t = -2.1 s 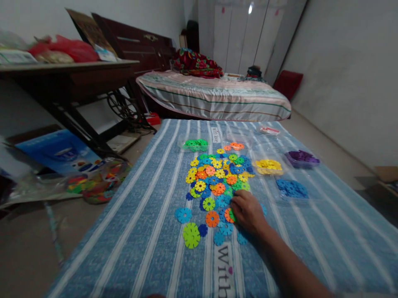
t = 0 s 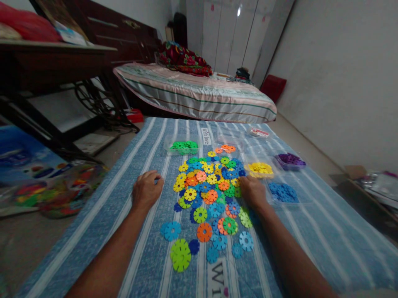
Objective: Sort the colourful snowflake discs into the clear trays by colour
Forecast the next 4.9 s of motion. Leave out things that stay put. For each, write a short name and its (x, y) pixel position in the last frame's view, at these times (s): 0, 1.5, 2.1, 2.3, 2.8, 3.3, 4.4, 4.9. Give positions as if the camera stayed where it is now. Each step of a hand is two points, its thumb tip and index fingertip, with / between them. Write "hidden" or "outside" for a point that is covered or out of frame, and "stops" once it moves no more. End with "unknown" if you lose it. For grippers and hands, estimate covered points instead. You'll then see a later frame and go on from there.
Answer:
right hand: (243, 182)/(242, 186) (236, 184)/(238, 187) (262, 166)/(263, 165) (239, 179)/(238, 180) (220, 199)/(223, 193) (222, 191)/(225, 186) (242, 183)/(238, 179) (242, 181)/(240, 181)

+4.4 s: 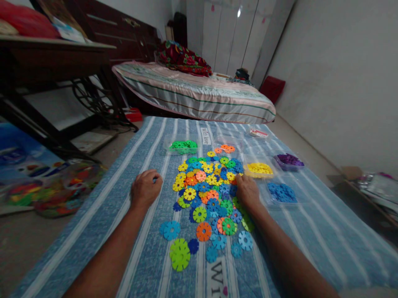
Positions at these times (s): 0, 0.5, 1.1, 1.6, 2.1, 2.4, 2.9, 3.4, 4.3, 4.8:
orange snowflake disc: (223, 225) (223, 225) (223, 225) (223, 225) (223, 225) (223, 225) (223, 226) (235, 215) (235, 140) hidden
green snowflake disc: (229, 226) (229, 226) (229, 226) (229, 226) (229, 226) (229, 226) (230, 227) (237, 224) (250, 218) hidden
right hand: (241, 182)/(237, 179) (241, 180)/(238, 180) (260, 163)/(257, 162) (232, 178)/(230, 181) (243, 169)/(240, 174) (247, 173)/(244, 174) (225, 234)/(223, 224) (239, 211)/(237, 213) (238, 144)/(239, 145) (227, 204)/(225, 205)

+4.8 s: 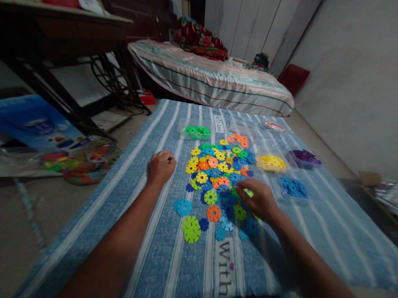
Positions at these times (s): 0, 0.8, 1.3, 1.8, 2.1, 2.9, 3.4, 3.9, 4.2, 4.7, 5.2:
orange snowflake disc: (214, 213) (221, 188) hidden hidden hidden hidden hidden hidden hidden hidden hidden
right hand: (238, 190)/(235, 191) (225, 190)/(226, 196) (242, 174)/(241, 178) (252, 197)/(250, 195) (246, 202)/(243, 200) (240, 196)/(238, 200) (255, 134)/(254, 135) (247, 194)/(247, 193) (244, 196)/(243, 195) (225, 207)/(224, 208) (162, 237)/(162, 224)

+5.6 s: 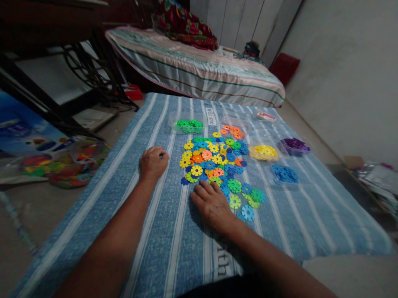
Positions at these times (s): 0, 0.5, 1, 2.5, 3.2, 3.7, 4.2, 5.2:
small dark blue snowflake disc: (208, 213) (218, 213) stops
right hand: (195, 203)/(190, 198) (247, 216)/(242, 208) (242, 210)/(241, 202) (223, 203)/(226, 196) (224, 202)/(225, 193) (222, 201)/(225, 195) (221, 200)/(226, 203) (223, 191)/(221, 186)

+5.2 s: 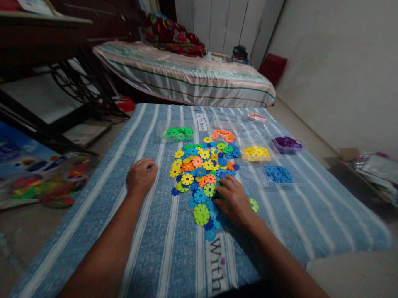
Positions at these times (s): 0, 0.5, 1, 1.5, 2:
right hand: (216, 199)/(214, 194) (213, 196)/(211, 190) (220, 191)/(216, 194) (274, 168)/(271, 168) (233, 189)/(228, 183)

